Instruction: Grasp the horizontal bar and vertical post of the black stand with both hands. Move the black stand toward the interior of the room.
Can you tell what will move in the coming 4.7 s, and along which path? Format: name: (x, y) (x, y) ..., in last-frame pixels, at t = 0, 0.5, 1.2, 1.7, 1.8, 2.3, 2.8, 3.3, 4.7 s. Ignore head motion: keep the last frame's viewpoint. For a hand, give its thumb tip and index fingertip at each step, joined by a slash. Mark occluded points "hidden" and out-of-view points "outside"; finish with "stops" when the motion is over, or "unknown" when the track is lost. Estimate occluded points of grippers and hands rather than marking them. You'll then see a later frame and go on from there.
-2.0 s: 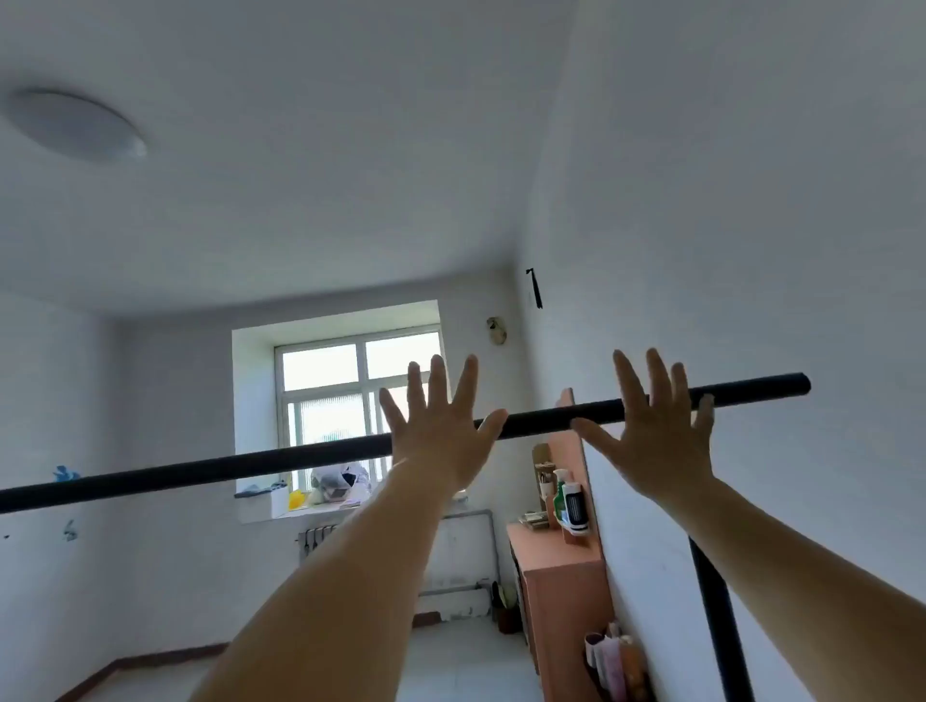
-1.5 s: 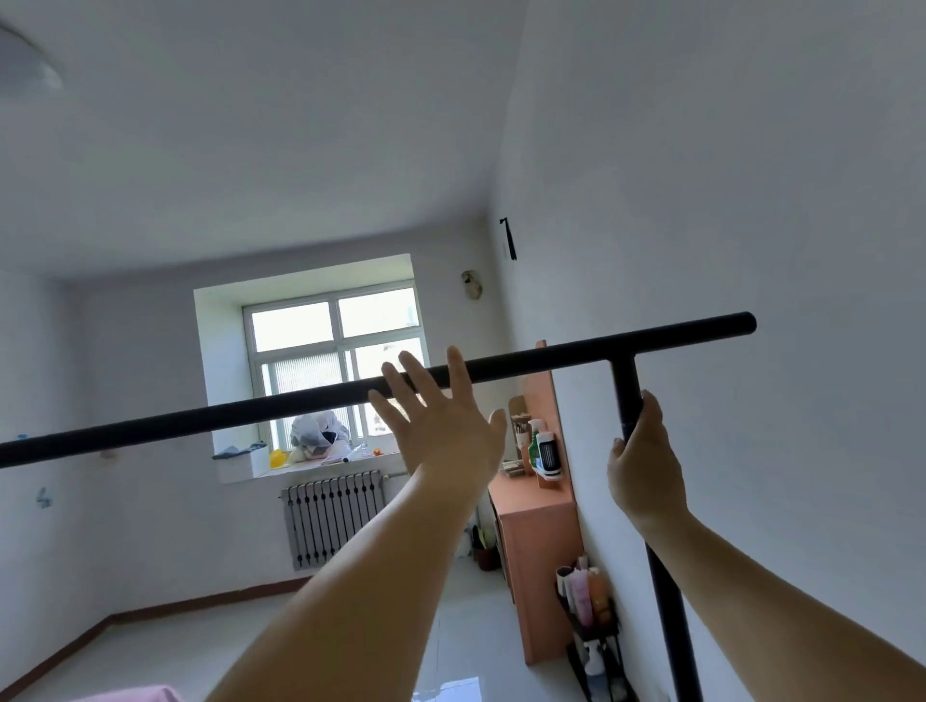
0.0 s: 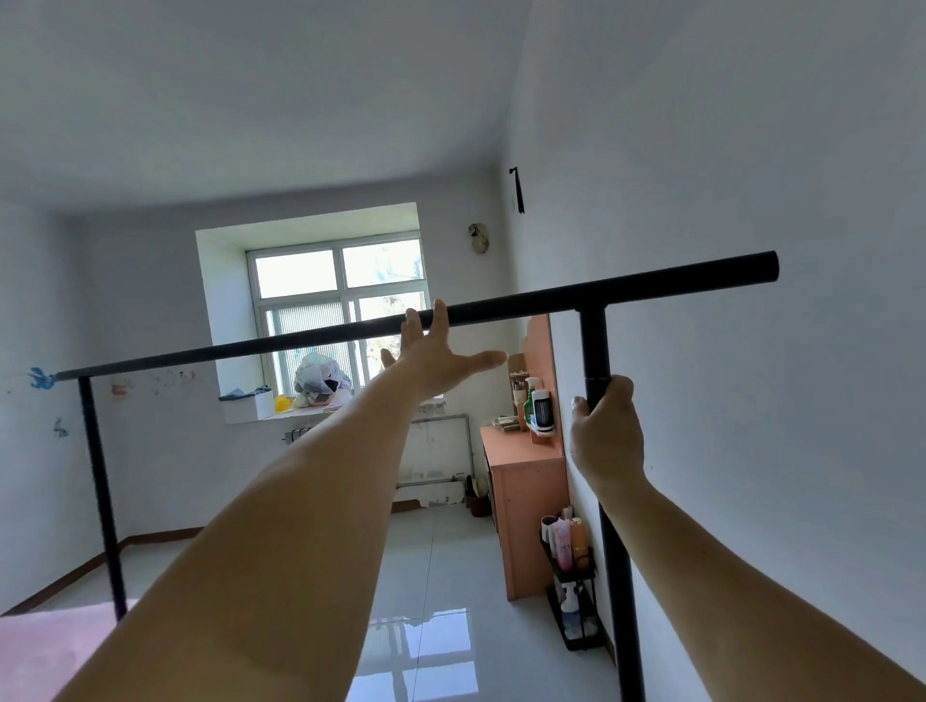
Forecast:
black wheeled clothes rack: (595, 362) (542, 383) (462, 420) (428, 415) (419, 412) (401, 413) (397, 416) (397, 401) (431, 405)
left hand: (503, 354)/(439, 297) (561, 338)/(473, 285) (476, 359)/(409, 303) (438, 357)/(394, 306) (429, 360)/(384, 310) (403, 366)/(385, 317) (400, 363)/(385, 328) (402, 361)/(391, 329) (439, 355)/(426, 324)
right hand: (577, 392)/(603, 383) (530, 405)/(551, 389) (447, 493)/(462, 468) (415, 471)/(430, 449) (406, 467)/(422, 447) (395, 471)/(404, 454) (395, 461)/(401, 443) (396, 451)/(401, 435) (435, 449)/(438, 437)

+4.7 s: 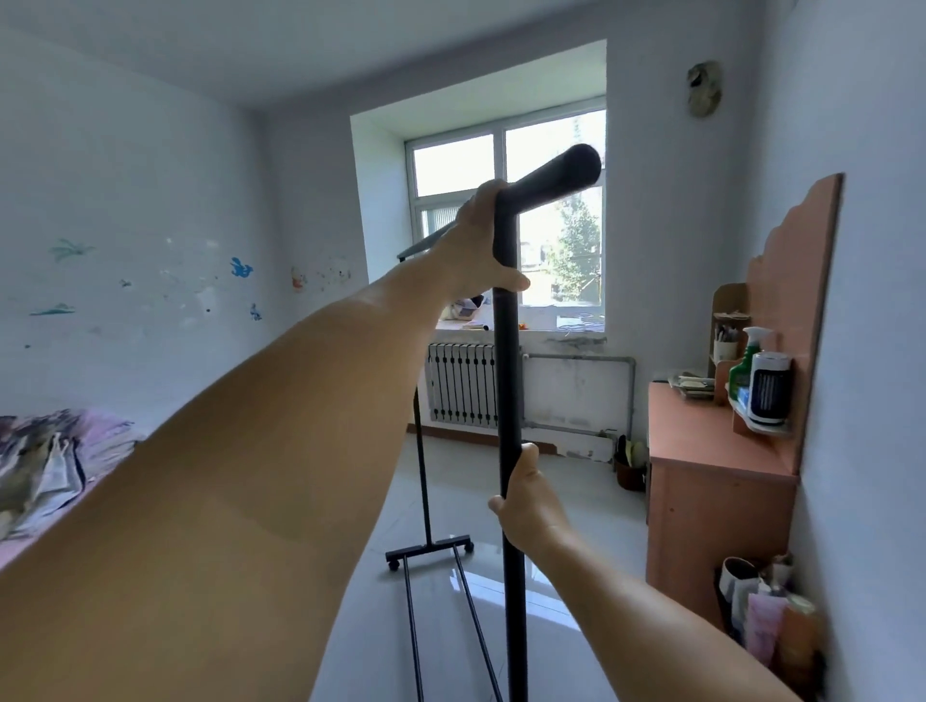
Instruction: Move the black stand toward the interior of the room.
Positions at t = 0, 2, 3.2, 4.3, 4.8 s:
black wheeled clothes rack: (508, 391) (457, 319) (479, 303) (454, 298) (443, 295)
left hand: (528, 281)/(509, 195) (464, 272)/(453, 237) (486, 267)/(477, 242) (460, 269)/(452, 250) (447, 269)/(439, 250)
right hand: (495, 492)/(513, 460) (457, 365)/(461, 352) (478, 340)/(476, 328) (455, 327)/(452, 318) (445, 321)/(440, 314)

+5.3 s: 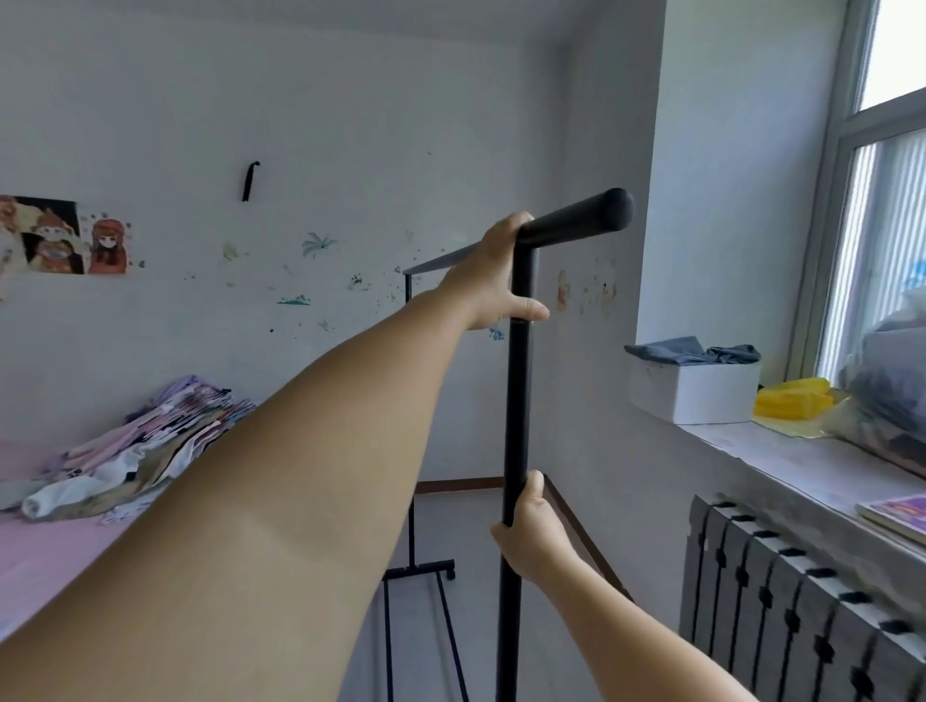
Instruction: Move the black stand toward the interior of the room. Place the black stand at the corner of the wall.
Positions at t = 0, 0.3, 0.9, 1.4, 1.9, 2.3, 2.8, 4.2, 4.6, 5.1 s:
black wheeled clothes rack: (517, 417) (529, 389) (510, 357) (510, 342) (509, 333) (510, 329) (519, 328) (559, 326) (579, 328) (576, 327)
left hand: (546, 307)/(528, 220) (555, 300)/(541, 236) (528, 296)/(517, 252) (523, 294)/(513, 258) (521, 292)/(512, 261) (521, 292)/(512, 262) (530, 292)/(521, 262) (569, 291)/(558, 267) (590, 291)/(578, 267) (587, 292)/(573, 266)
right hand: (510, 523)/(520, 485) (518, 474)/(535, 444) (504, 418)/(510, 403) (506, 391)/(507, 379) (503, 376)/(507, 365) (504, 369)/(507, 359) (512, 367)/(515, 357) (553, 364)/(553, 353) (572, 368)/(574, 357) (570, 366)/(569, 356)

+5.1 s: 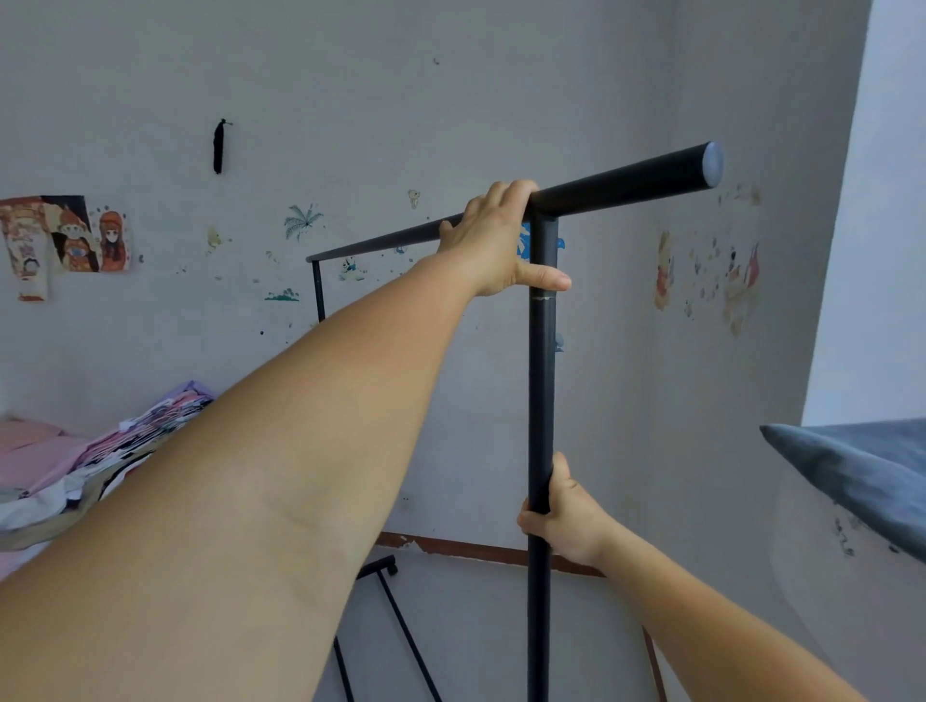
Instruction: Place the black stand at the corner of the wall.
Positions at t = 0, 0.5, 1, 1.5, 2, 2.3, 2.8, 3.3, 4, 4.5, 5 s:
black wheeled clothes rack: (541, 398) (488, 378) (441, 368) (430, 357) (479, 363) (478, 368) (471, 417) (486, 430) (531, 416) (550, 406) (567, 396)
left hand: (571, 282)/(537, 199) (501, 277)/(464, 203) (441, 306)/(431, 279) (434, 316)/(432, 305) (485, 334)/(485, 326) (485, 332)/(484, 324) (472, 395)/(473, 380) (488, 405)/(489, 389) (535, 386)/(534, 373) (556, 373)/(553, 361) (571, 367)/(568, 358)
right hand: (522, 514)/(528, 478) (477, 466)/(486, 442) (431, 447)/(440, 420) (420, 425)/(428, 401) (464, 418)/(476, 401) (469, 469)/(477, 459) (465, 496)/(471, 489) (480, 487)/(486, 478) (525, 462)/(530, 452) (546, 446)/(552, 437) (564, 434)/(569, 428)

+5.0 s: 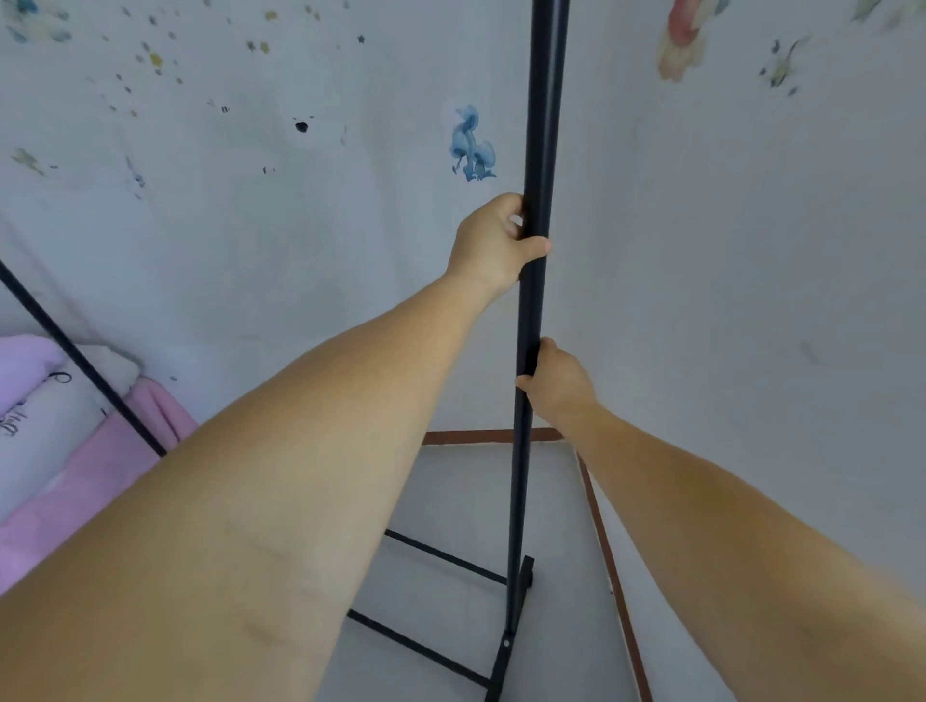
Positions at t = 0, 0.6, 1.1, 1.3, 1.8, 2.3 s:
black wheeled clothes rack: (531, 301) (548, 266) (553, 231) (550, 219) (545, 198) (540, 183)
left hand: (547, 241)/(534, 214) (560, 204)/(552, 187) (565, 175)/(555, 164) (560, 164)/(551, 154) (554, 150)/(544, 143) (547, 141)/(538, 135)
right hand: (524, 375)/(532, 357) (543, 331)/(550, 321) (549, 286)/(552, 279) (546, 271)/(549, 264) (542, 248)/(545, 241) (538, 231)/(540, 225)

